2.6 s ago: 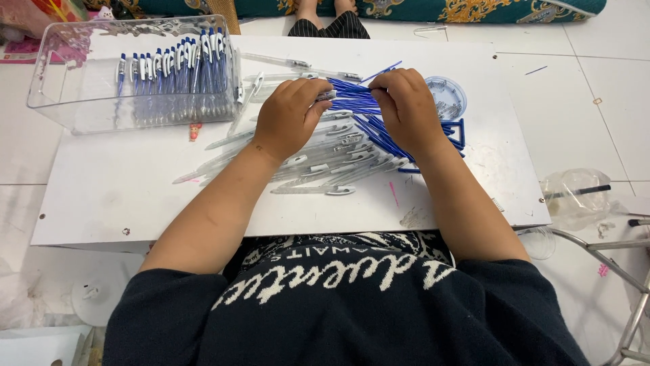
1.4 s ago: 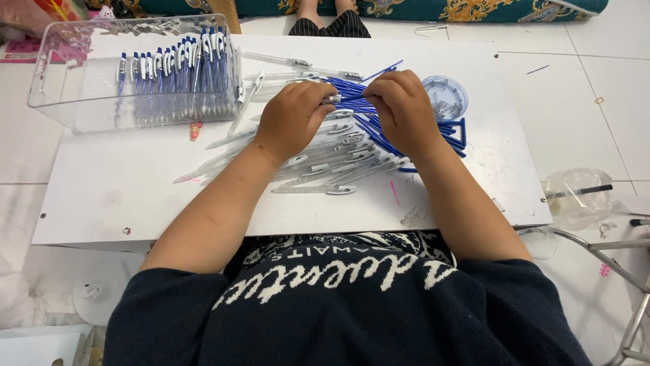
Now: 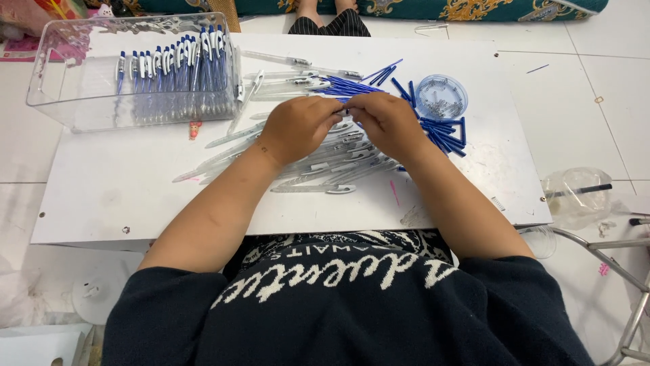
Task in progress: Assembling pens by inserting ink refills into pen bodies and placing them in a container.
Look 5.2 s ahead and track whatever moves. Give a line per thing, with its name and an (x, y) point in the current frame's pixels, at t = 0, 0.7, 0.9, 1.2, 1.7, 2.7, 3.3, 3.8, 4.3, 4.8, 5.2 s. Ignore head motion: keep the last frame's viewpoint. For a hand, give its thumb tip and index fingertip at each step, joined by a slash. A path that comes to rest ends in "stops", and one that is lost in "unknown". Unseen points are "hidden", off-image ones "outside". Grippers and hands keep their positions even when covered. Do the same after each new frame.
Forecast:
clear pen body with grey clip: (327, 113) (327, 111) (327, 112) (329, 101) (188, 12) hidden hidden hidden hidden hidden hidden
clear pen body with grey clip: hidden hidden hidden hidden hidden (302, 105) (313, 101) (334, 101) (334, 101) (320, 91) (316, 87)
thin blue ink refill: hidden hidden hidden hidden hidden hidden hidden hidden hidden (356, 108) (358, 86)
left hand: (338, 116)/(342, 106) (339, 115)/(342, 105) (339, 116)/(342, 106) (337, 107)/(340, 92) (192, 23)/(182, 5) (301, 113)/(307, 106) (313, 103)/(314, 100) (329, 102)/(334, 100) (331, 101)/(335, 98) (318, 94)/(320, 85) (315, 92)/(320, 82)
right hand: (352, 107)/(345, 104) (354, 105)/(351, 102) (353, 109)/(350, 104) (354, 107)/(354, 83) (417, 65)/(420, 53) (430, 92)/(432, 87) (424, 73)/(424, 68) (370, 93)/(362, 91) (369, 89)/(361, 80) (372, 112)/(369, 105) (377, 86)/(373, 88)

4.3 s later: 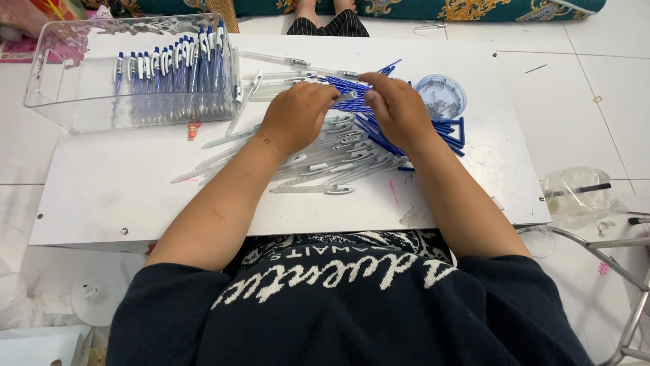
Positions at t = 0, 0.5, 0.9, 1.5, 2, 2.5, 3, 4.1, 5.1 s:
clear pen body with grey clip: (333, 101) (319, 91) (315, 87) (311, 79) (319, 83) (319, 88) (323, 87) (325, 101) (220, 14)
blue pen plunger: hidden hidden hidden hidden hidden (397, 88) (361, 82) (345, 100) hidden
thin blue ink refill: hidden (355, 108) (357, 86) (359, 79) (346, 78) hidden hidden hidden hidden
left hand: (330, 101)/(334, 97) (317, 94)/(319, 85) (314, 92)/(319, 82) (302, 87)/(314, 75) (318, 91)/(322, 82) (317, 94)/(323, 85) (319, 93)/(327, 80) (330, 102)/(336, 92) (226, 16)/outside
right hand: (368, 88)/(360, 80) (371, 111)/(368, 104) (376, 86)/(372, 87) (392, 75)/(385, 78) (396, 68)/(401, 36) (400, 87)/(401, 86) (372, 85)/(367, 82) (368, 91)/(359, 79) (455, 41)/(468, 28)

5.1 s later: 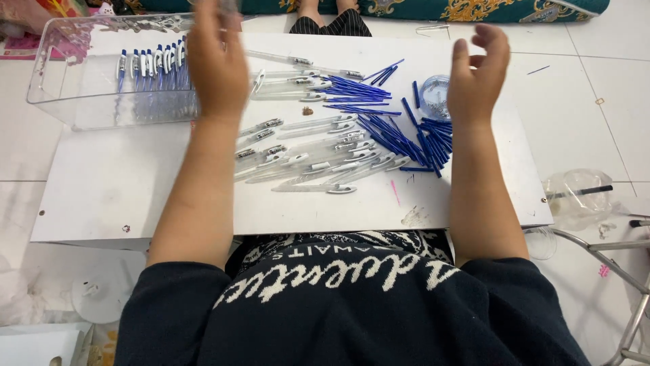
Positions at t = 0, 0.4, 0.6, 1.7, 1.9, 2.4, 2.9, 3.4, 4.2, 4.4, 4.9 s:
clear pen body with grey clip: (225, 10) (147, 8) (201, 19) hidden hidden hidden hidden hidden hidden hidden hidden
clear pen body with grey clip: (279, 57) (279, 57) (279, 57) (279, 57) (279, 57) (279, 57) (280, 55) (295, 75) (313, 72) (314, 68) (335, 87)
left hand: (232, 12)/outside (155, 7)/outside (209, 31)/(203, 25) (312, 94)/(304, 58) (318, 100)/(309, 70) (314, 105)/(314, 85) (306, 61)/(306, 43) (288, 72)/(295, 79) (296, 85)/(312, 72) (301, 77)/(316, 64) (328, 89)/(335, 84)
right hand: (461, 41)/(474, 27) (449, 49)/(462, 35) (437, 64)/(443, 51) (431, 64)/(444, 51) (376, 83)/(382, 48) (375, 109)/(374, 87) (377, 99)/(375, 94) (444, 75)/(448, 76) (452, 94)/(450, 91) (448, 68)/(444, 68) (377, 78)/(369, 79)

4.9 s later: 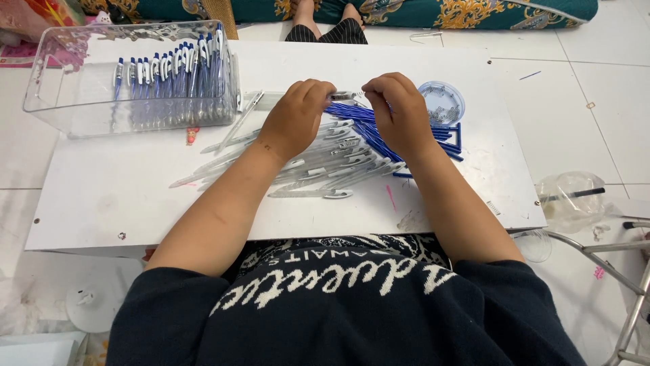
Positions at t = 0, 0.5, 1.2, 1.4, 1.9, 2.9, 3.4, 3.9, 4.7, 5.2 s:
clear pen body with grey clip: (331, 97) (331, 98) (312, 89) (318, 87) (322, 93) (308, 78) (329, 97) (333, 106) (329, 105) (335, 115)
blue pen plunger: hidden hidden hidden hidden hidden (399, 103) (370, 89) (355, 102) (355, 99) (346, 112)
thin blue ink refill: hidden hidden (349, 110) (353, 97) (353, 89) hidden hidden hidden hidden hidden
left hand: (325, 98)/(331, 93) (326, 101)/(333, 96) (306, 93)/(316, 80) (316, 91)/(325, 76) (322, 97)/(327, 90) (310, 83)/(312, 70) (331, 99)/(336, 87) (339, 107)/(344, 97) (335, 108)/(343, 95) (339, 120)/(347, 107)
right hand: (372, 87)/(364, 88) (369, 89)/(362, 89) (362, 117)/(358, 112) (368, 97)/(364, 97) (377, 86)/(370, 87) (400, 108)/(398, 110) (373, 92)/(370, 86) (360, 99)/(356, 97) (373, 92)/(371, 93) (354, 108)/(350, 109)

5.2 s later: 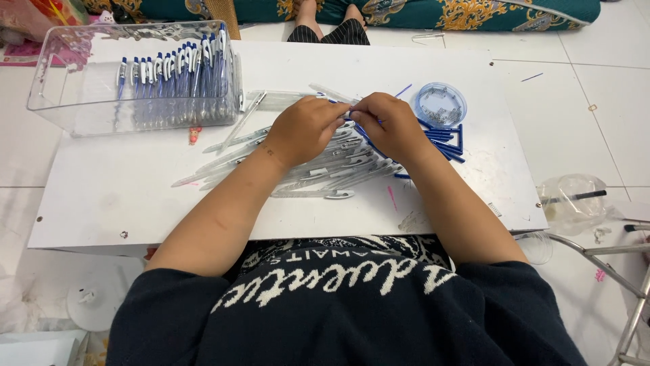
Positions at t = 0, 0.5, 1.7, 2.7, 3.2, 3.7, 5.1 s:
clear pen body with grey clip: (337, 115) (143, 5) hidden hidden hidden hidden hidden
clear pen body with grey clip: hidden hidden hidden (309, 101) (318, 97) (323, 99) (334, 101)
left hand: (341, 120)/(349, 108) outside (296, 94)/(294, 74) (301, 111)/(309, 106) (298, 102)/(309, 95) (313, 103)/(317, 95) (322, 102)/(333, 96)
right hand: (356, 109)/(353, 109) (491, 49)/(498, 38) (434, 93)/(442, 92) (446, 101)/(444, 100) (442, 100)/(439, 100) (438, 105)/(438, 103) (374, 103)/(358, 86)

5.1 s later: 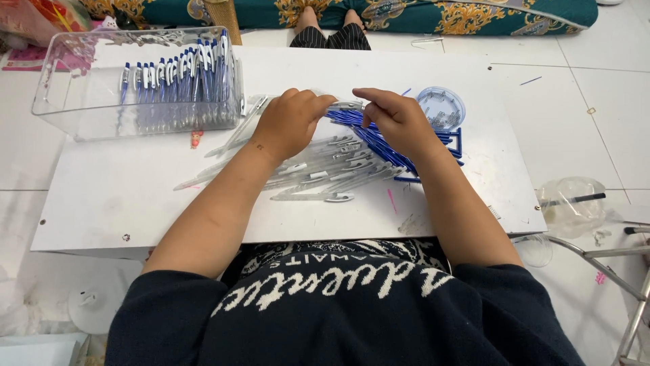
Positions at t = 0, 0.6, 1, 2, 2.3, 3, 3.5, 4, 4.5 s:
clear pen body with grey clip: (333, 106) (319, 92) (314, 92) (326, 99) (313, 93) (332, 103) stops
blue pen plunger: hidden hidden hidden (385, 113) (385, 114) (387, 91) (392, 87) (382, 97) (370, 100)
thin blue ink refill: hidden (359, 118) (365, 107) (358, 91) hidden hidden hidden hidden hidden
left hand: (321, 107)/(332, 101) (313, 101)/(317, 96) (308, 99)/(311, 92) (311, 108)/(322, 104) (304, 101)/(310, 99) (322, 112)/(334, 97) (319, 120)/(338, 103) (328, 116)/(340, 104) (328, 111)/(337, 100)
right hand: (372, 108)/(356, 91) (370, 119)/(369, 113) (378, 109)/(372, 106) (390, 87)/(397, 47) (391, 118)/(385, 109) (391, 92)/(381, 85) (389, 91)/(394, 86) (373, 100)/(377, 97) (380, 93)/(378, 95)

